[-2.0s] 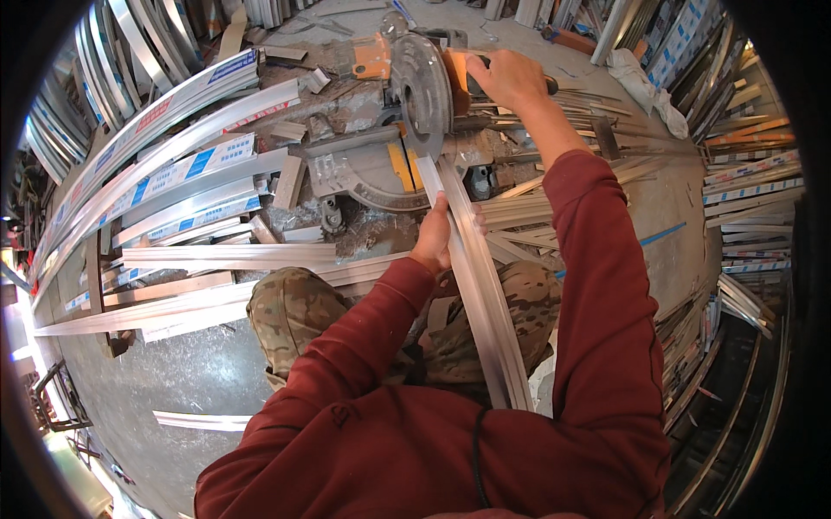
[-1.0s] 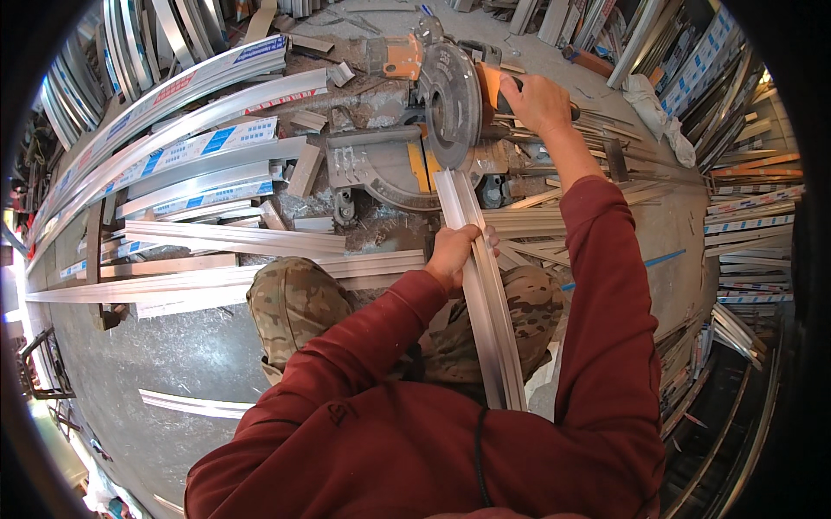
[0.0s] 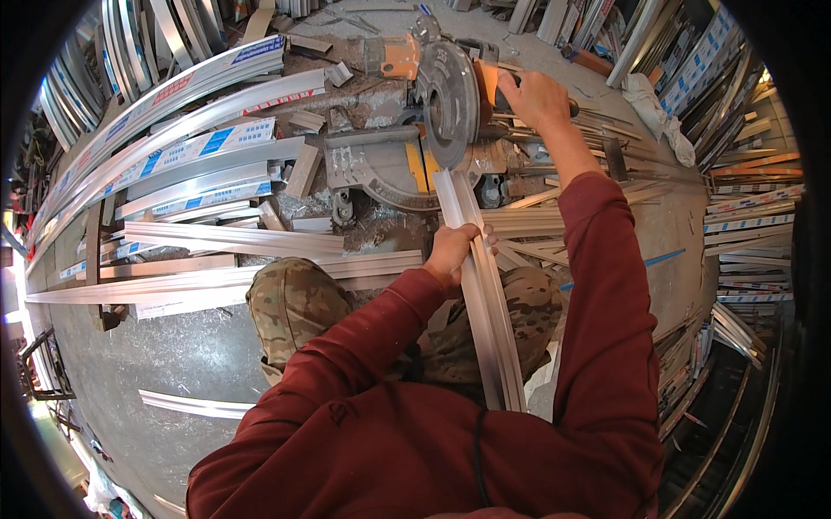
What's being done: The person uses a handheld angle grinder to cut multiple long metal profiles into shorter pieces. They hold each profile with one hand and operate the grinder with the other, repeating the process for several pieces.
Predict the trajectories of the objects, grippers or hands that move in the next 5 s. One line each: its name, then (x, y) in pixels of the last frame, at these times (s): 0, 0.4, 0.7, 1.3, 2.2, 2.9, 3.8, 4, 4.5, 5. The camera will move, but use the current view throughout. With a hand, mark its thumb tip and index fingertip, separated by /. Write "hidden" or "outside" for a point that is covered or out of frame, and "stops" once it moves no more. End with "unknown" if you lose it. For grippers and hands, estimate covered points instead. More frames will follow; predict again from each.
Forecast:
silver grooved aluminum profile: (486, 298) (486, 298) (485, 298) (485, 298) (482, 281) (493, 266) (483, 295) stops
right hand: (498, 75)/(521, 92) (499, 77)/(520, 92) (499, 78)/(519, 93) (499, 79)/(519, 94) (498, 74)/(513, 85) (519, 75)/(528, 83) (504, 78)/(519, 91) stops

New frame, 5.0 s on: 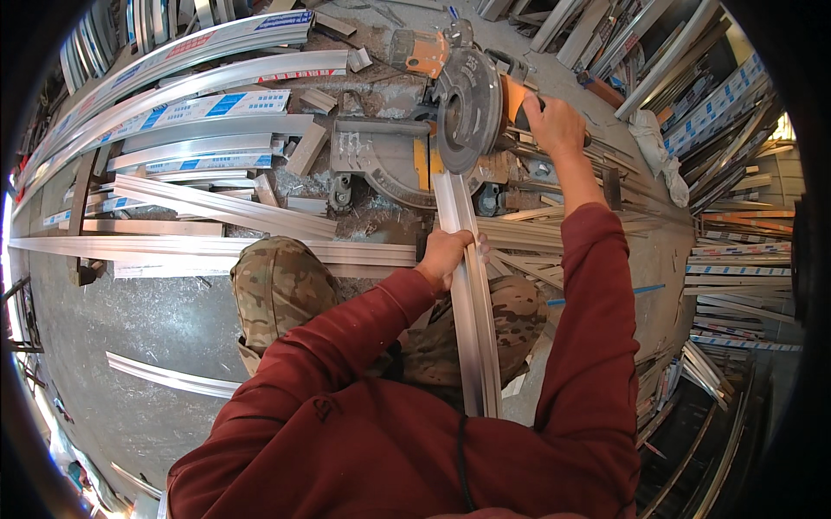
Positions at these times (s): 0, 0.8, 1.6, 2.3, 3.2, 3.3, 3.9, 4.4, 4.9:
orange miter saw head with gray blade guard: (470, 105) (470, 104) (470, 104) (469, 101) (467, 60) (467, 60) (467, 60) (467, 60) (472, 74)
silver grooved aluminum profile: (471, 300) (471, 300) (470, 300) (471, 298) (611, 292) (639, 286) (553, 270) (467, 279) (468, 288)
left hand: (472, 238)/(479, 234) (472, 237)/(479, 231) (473, 236)/(479, 229) (473, 236)/(481, 233) (526, 238)/(537, 235) (531, 247)/(541, 247) (437, 203)/(465, 197) (427, 198)/(448, 202) (458, 221)/(471, 225)
right hand: (527, 95)/(537, 109) (527, 96)/(538, 108) (526, 96)/(537, 107) (527, 88)/(539, 104) (600, 318)/(605, 311) (629, 311)/(633, 309) (625, 341)/(616, 333) (642, 203)/(619, 213) (523, 38)/(542, 42)

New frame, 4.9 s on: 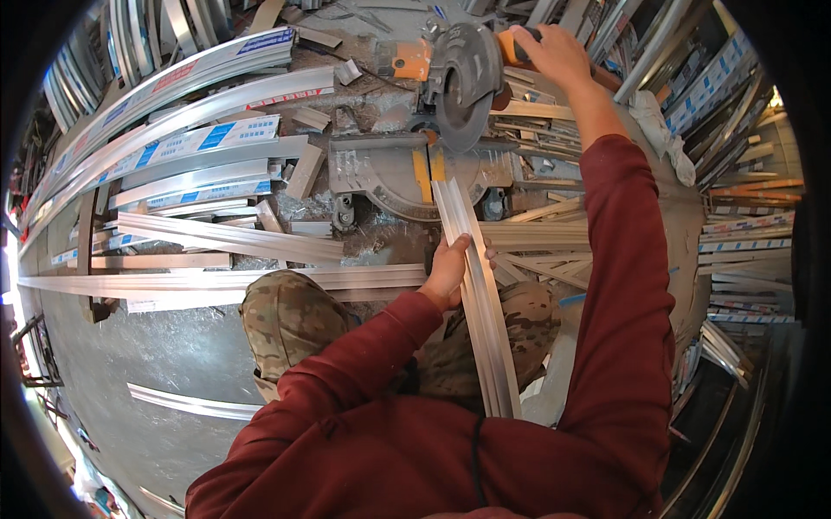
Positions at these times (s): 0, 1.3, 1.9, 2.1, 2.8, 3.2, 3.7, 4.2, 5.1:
orange miter saw head with gray blade guard: (467, 78) (469, 106) stops
silver grooved aluminum profile: (480, 301) (483, 313) (481, 310) (482, 311) (486, 316) (489, 321) (490, 316) stops
left hand: (466, 233)/(480, 236) (473, 234)/(486, 240) (471, 230)/(484, 235) (471, 229)/(484, 234) (478, 239)/(487, 243) (482, 243)/(494, 248) (481, 235)/(491, 242) stops
right hand: (517, 35)/(537, 37) (522, 90)/(537, 103) (523, 94)/(539, 108) stops

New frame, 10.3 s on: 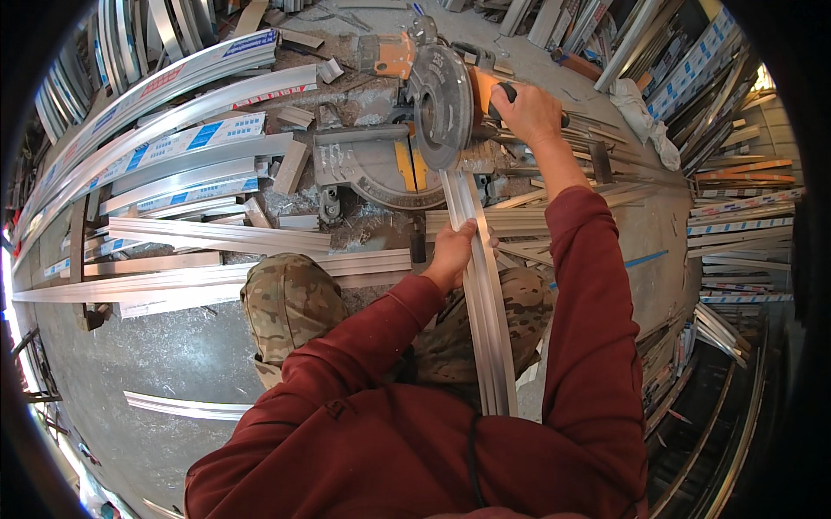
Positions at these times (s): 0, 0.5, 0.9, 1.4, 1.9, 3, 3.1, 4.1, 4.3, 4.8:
orange miter saw head with gray blade guard: (441, 101) (443, 87) (432, 64) (432, 64) (432, 64) (432, 64) (432, 64) (432, 64) (432, 64) (440, 70)
silver grooved aluminum profile: (484, 298) (479, 297) (442, 285) (220, 387) (205, 389) (186, 387) stops
silver grooved aluminum profile: hidden hidden hidden hidden hidden (529, 220) (571, 212) (455, 305) (459, 294) (462, 289)
left hand: (471, 219)/(481, 223) (461, 227)/(478, 233) (384, 201)/(408, 198) (162, 367)/(160, 353) (209, 382)/(210, 390) (240, 249)/(236, 228) (268, 247)/(265, 225) (426, 237)/(456, 233) (424, 223)/(459, 230) (430, 211)/(463, 223)
right hand: (494, 88)/(509, 99) (499, 54)/(515, 65) (490, 240)/(483, 227) (381, 335)/(359, 294) (396, 315)/(388, 296) (531, 226)/(531, 225) (572, 220)/(575, 218) (519, 265)/(523, 240) (543, 44)/(557, 26) (486, 29)/(508, 25)

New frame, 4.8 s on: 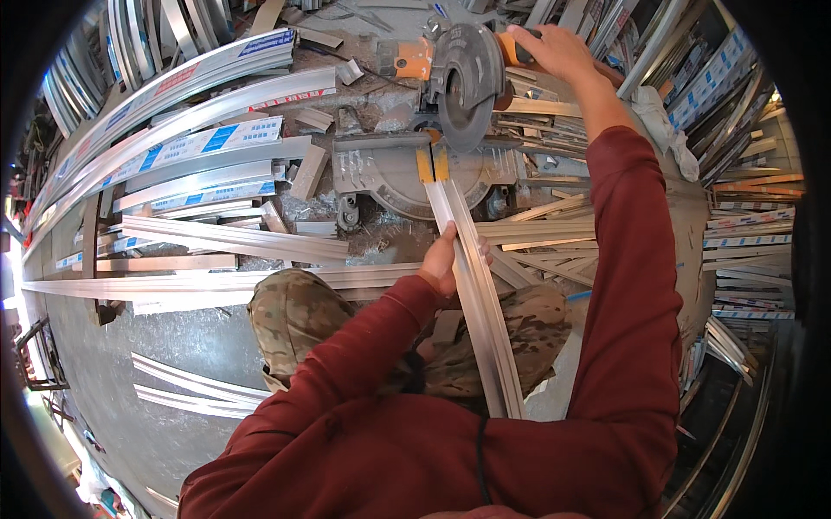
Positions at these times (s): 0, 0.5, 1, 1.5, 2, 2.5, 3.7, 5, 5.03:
orange miter saw head with gray blade guard: (466, 78) (470, 104) (470, 104) (471, 105) stops
left hand: (450, 223)/(484, 237) (457, 228)/(492, 246) (464, 221)/(498, 242) (465, 220)/(498, 240) (463, 215)/(497, 232) (463, 211)/(497, 227) (460, 227)/(496, 245) stops
right hand: (514, 37)/(536, 33) (521, 80)/(542, 97) (516, 83)/(542, 106) (517, 83)/(542, 106) (516, 87)/(541, 106) (517, 88)/(542, 109) (520, 102)/(537, 116) stops

